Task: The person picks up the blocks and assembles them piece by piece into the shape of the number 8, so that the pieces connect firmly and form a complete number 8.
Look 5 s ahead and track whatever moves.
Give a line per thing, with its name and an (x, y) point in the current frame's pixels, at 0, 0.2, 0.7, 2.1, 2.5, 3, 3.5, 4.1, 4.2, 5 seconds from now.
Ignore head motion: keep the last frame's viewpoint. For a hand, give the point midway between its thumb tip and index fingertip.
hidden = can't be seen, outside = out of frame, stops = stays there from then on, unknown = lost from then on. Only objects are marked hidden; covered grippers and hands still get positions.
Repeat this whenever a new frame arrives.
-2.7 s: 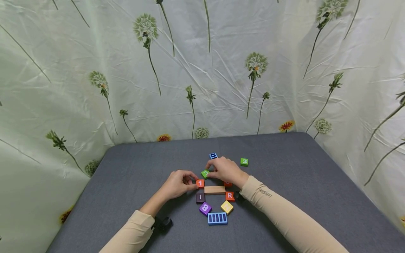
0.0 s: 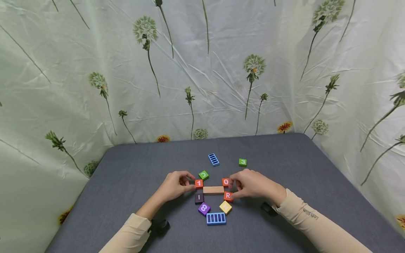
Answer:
green square block with number 3: (242, 162) (242, 162) (242, 162) (242, 162) (242, 162) (242, 162) (243, 162) (238, 164) (236, 164) (229, 168)
right hand: (230, 195) (231, 199) (230, 200) (231, 193) (237, 182) (245, 168) (243, 164) (237, 165) (237, 165) (229, 169)

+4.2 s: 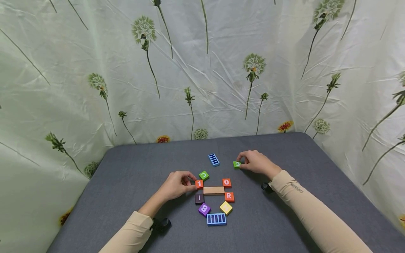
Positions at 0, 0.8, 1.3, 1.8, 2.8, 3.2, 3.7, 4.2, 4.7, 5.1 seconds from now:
green square block with number 3: (237, 164) (229, 168) (226, 170) (224, 171) (222, 174) stops
right hand: (237, 165) (230, 169) (227, 170) (225, 171) (222, 174) (222, 174) (222, 174) (221, 173) (207, 175) (203, 176)

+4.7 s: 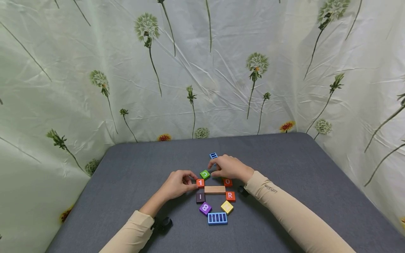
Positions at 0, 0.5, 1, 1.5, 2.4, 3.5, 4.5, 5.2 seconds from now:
blue striped rectangular block: (215, 157) (215, 157) (215, 157) (215, 157) (215, 158) (215, 163) (214, 168) (214, 169)
right hand: (208, 174) (204, 175) (203, 174) (206, 168) (216, 163) (215, 165) (214, 169) (214, 170)

